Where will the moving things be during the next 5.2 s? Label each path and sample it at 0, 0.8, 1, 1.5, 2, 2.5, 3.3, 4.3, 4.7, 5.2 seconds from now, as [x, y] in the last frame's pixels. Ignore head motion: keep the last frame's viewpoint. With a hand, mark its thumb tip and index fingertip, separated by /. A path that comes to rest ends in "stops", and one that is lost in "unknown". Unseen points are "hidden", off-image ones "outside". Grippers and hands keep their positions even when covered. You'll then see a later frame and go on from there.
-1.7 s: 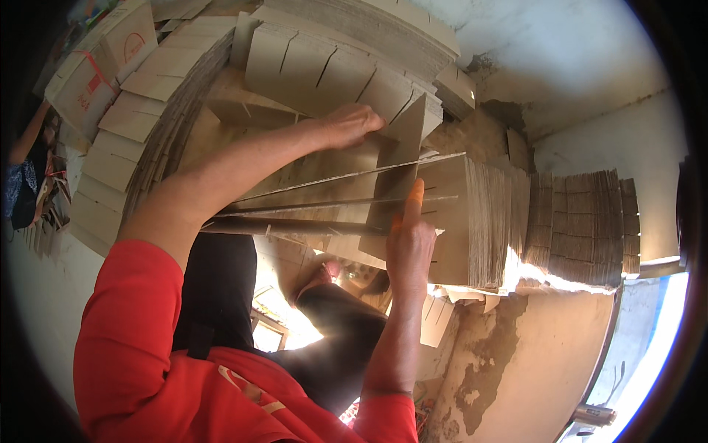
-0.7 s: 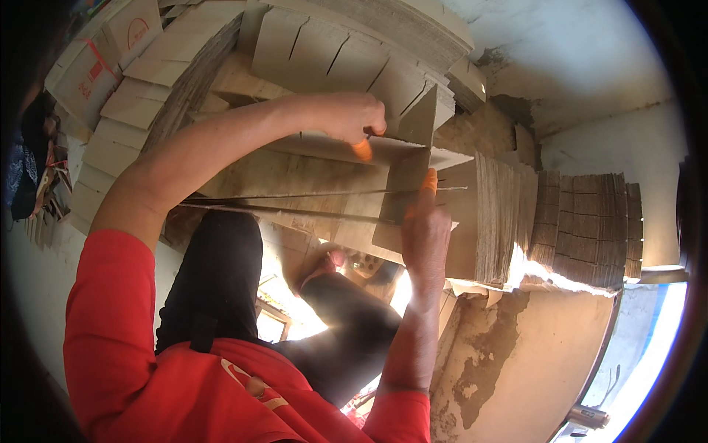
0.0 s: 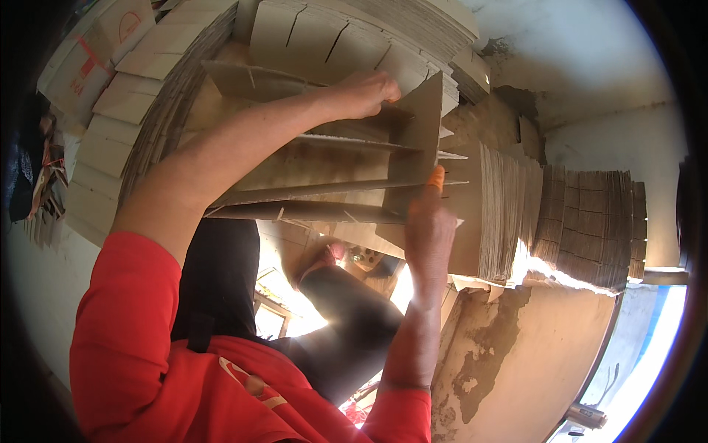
cardboard divider grid: [348, 172] [345, 175] [345, 172] [345, 176] [336, 156] [337, 156] [342, 155] [323, 131] [321, 128] [329, 140]
long slotted cardboard strip: [321, 142] [317, 143] [318, 141] [319, 144] [339, 136] [337, 124] [344, 128] hidden hidden hidden
long slotted cardboard strip: [304, 91] [307, 84] [307, 83] [313, 82] [359, 95] [350, 94] [353, 97] hidden hidden hidden
short slotted cardboard sheet: hidden hidden hidden hidden hidden [463, 206] [479, 204] [438, 142] [430, 147] [428, 148]
left hand: [373, 102]/[375, 98] [376, 100]/[380, 101] [373, 104]/[378, 104] [383, 104]/[376, 103] [327, 118]/[337, 93] [261, 79]/[275, 59] [279, 157]/[293, 131] [302, 161]/[302, 163] [304, 161]/[303, 162] [318, 123]/[325, 108]
right hand: [423, 208]/[442, 169] [429, 216]/[445, 171] [426, 214]/[442, 168] [423, 218]/[432, 181] [420, 198]/[426, 183] [411, 234]/[415, 232] [489, 240]/[498, 247] [471, 198]/[505, 173] [464, 201]/[495, 175] [465, 193]/[495, 161]

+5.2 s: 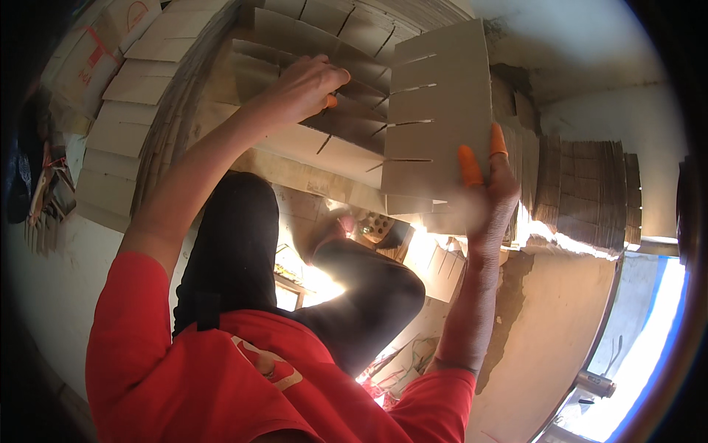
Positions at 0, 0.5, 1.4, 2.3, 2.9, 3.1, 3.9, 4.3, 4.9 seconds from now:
cardboard divider grid: [345, 111] [344, 113] [334, 103] [342, 107] [371, 126] [371, 127] [329, 107] [317, 100] [308, 91]
short slotted cardboard sheet: [438, 113] [428, 109] [405, 107] [393, 109] [395, 141] stops
short slotted cardboard sheet: hidden hidden hidden hidden [472, 164] [472, 165] [450, 103] [404, 89] [377, 91]
left hand: [333, 97]/[339, 82] [329, 103]/[324, 95] [355, 56]/[348, 48] [345, 150]/[347, 146] [321, 146]/[332, 124] [309, 143]/[316, 123] [311, 146]/[317, 136] [309, 143]/[313, 143] [314, 143]/[320, 137]
right hand: [473, 151]/[496, 123] [457, 155]/[481, 127] [413, 151]/[430, 120] [409, 163]/[410, 124] [481, 203]/[499, 192] [472, 206]/[487, 198] [506, 175]/[517, 153] [443, 143]/[467, 116] [419, 132]/[433, 105]

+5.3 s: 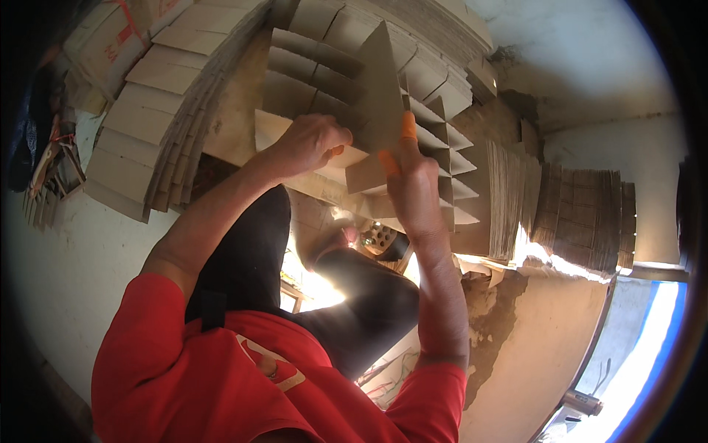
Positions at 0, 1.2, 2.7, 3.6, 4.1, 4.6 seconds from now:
cardboard divider grid: [337, 102] [377, 144] [296, 87] [369, 117] [372, 125] [377, 111]
short slotted cardboard sheet: [378, 105] [361, 135] hidden hidden hidden hidden
short slotted cardboard sheet: hidden [488, 188] [337, 83] [318, 85] hidden hidden
left hand: [337, 149]/[343, 144] [313, 148]/[324, 128] [298, 133]/[300, 125] [295, 130]/[299, 121] [308, 124]/[346, 88] [336, 99]/[368, 89]
right hand: [389, 152]/[402, 119] [491, 219]/[502, 223] [362, 111]/[370, 87] [327, 130]/[331, 103] [425, 122]/[459, 113] [429, 162]/[437, 130]

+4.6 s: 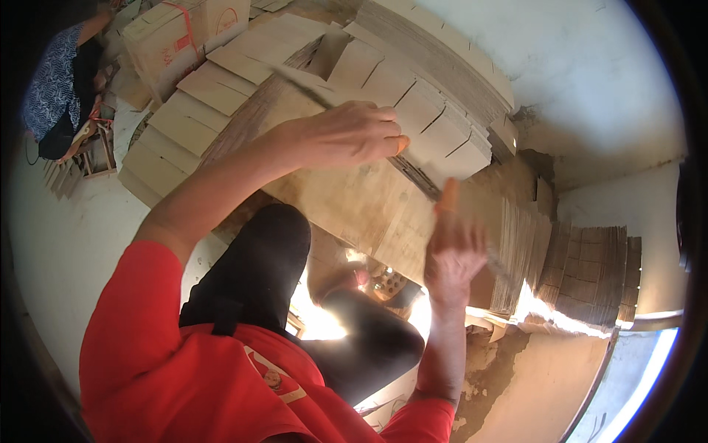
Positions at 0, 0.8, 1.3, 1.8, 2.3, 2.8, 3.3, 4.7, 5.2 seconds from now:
cardboard divider grid: [404, 164] [248, 111] hidden hidden hidden hidden hidden hidden hidden
short slotted cardboard sheet: hidden [475, 247] [520, 201] [521, 191] [517, 182] [499, 177] [509, 178] [508, 168] [495, 168]
long slotted cardboard strip: hidden [411, 120] [411, 120] [407, 121] [391, 138] [385, 154] [405, 195] [402, 198] [396, 201]
long slotted cardboard strip: hidden hidden hidden hidden hidden [425, 116] [425, 116] [399, 118] [391, 117]
left hand: [369, 148]/[398, 142] [234, 97]/[233, 89] [413, 135]/[428, 114] [439, 122]/[446, 116] [425, 162]/[431, 165] [437, 207]/[442, 204] [450, 179]/[446, 162] [431, 129]/[440, 129] [438, 149]/[439, 149]
right hand: [444, 215]/[454, 187] [492, 267]/[506, 262] [512, 241]/[523, 236] [507, 223]/[537, 226] [502, 223]/[533, 217] [484, 213]/[510, 204] [474, 216]/[497, 212] [481, 220]/[507, 212] [476, 218]/[495, 207]

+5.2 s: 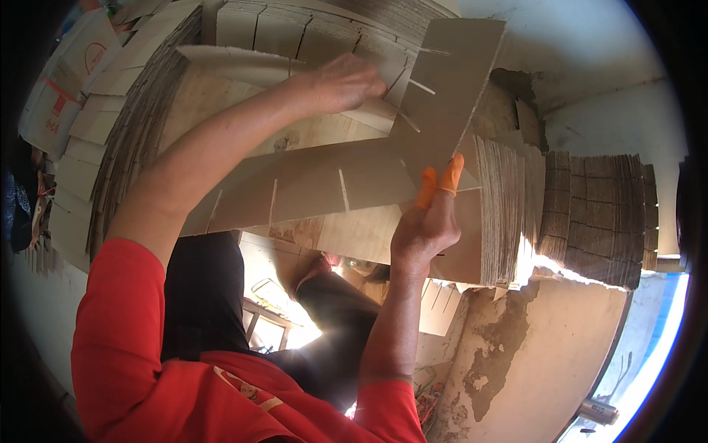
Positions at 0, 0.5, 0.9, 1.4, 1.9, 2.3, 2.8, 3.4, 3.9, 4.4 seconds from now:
short slotted cardboard sheet: [445, 100] [434, 112] [438, 107] [442, 98] [431, 108] [427, 110] [426, 124] [434, 114] [422, 120] [413, 131]
long slotted cardboard strip: [308, 184] [308, 192] [306, 187] [312, 217] [304, 226] [305, 223] [307, 215] [303, 220] [297, 221] [290, 229]
long slotted cardboard strip: [288, 73] [291, 102] [309, 148] [311, 172] [307, 187] [306, 186] [311, 181] [307, 196] [303, 193] [296, 196]
long slotted cardboard strip: hidden [314, 54] [314, 54] [298, 56] [290, 75] [286, 96] [327, 113] [320, 145] [312, 154] [307, 163]
long slotted cardboard strip: hidden hidden hidden hidden hidden [309, 49] [309, 49] [307, 53] [305, 59] [294, 71]
left hand: [363, 93]/[366, 93] [369, 154]/[371, 152] [378, 81]/[386, 50] [360, 59]/[368, 58] [365, 82]/[368, 82] [364, 96]/[367, 97] [385, 94]/[379, 72] [365, 51]/[375, 47] [369, 67]/[377, 68] [365, 74]/[367, 72]
right hand: [430, 178]/[455, 158] [406, 178]/[435, 160] [413, 183]/[429, 169] [423, 189]/[450, 163] [420, 202]/[443, 166] [415, 204]/[434, 170] [414, 196]/[430, 175] [416, 198]/[437, 171] [413, 201]/[426, 179] [411, 205]/[426, 177]

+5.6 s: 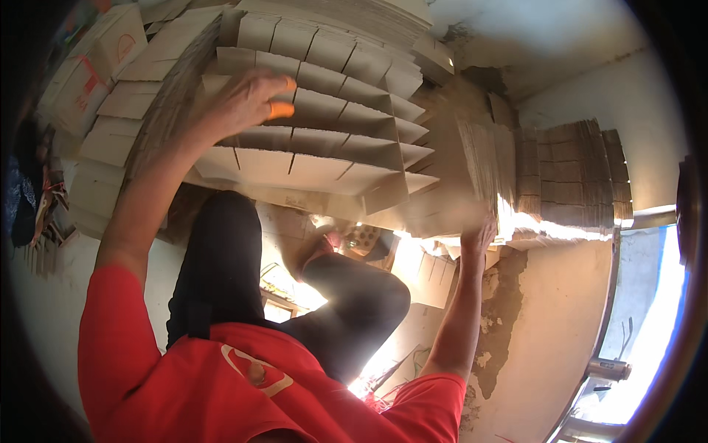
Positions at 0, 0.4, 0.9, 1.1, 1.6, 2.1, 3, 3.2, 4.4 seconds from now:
long slotted cardboard strip: [310, 171] [310, 171] [310, 171] [306, 172] [302, 169] [298, 167] [300, 165] [311, 164] [271, 161]
long slotted cardboard strip: [313, 142] [318, 135] [269, 113] stops
short slotted cardboard sheet: [448, 172] [454, 161] [415, 108] [397, 104] [385, 103] [372, 102] [347, 133] [352, 141] hidden
short slotted cardboard sheet: hidden hidden hidden hidden hidden hidden hidden [442, 170] [347, 85]
left hand: [280, 104]/[283, 89] [270, 119]/[270, 109] [295, 160]/[302, 132] [295, 167]/[293, 155] [303, 161]/[298, 153] [304, 151]/[299, 148] [302, 152]/[302, 146] [299, 155]/[304, 134] [273, 148]/[269, 146]
right hand: [467, 203]/[474, 206] [488, 191]/[483, 193] [462, 160]/[482, 132] [443, 150]/[465, 120] [428, 144]/[443, 113] [409, 130]/[417, 100] [395, 169]/[405, 144] [458, 195]/[478, 184] [386, 100]/[401, 67]

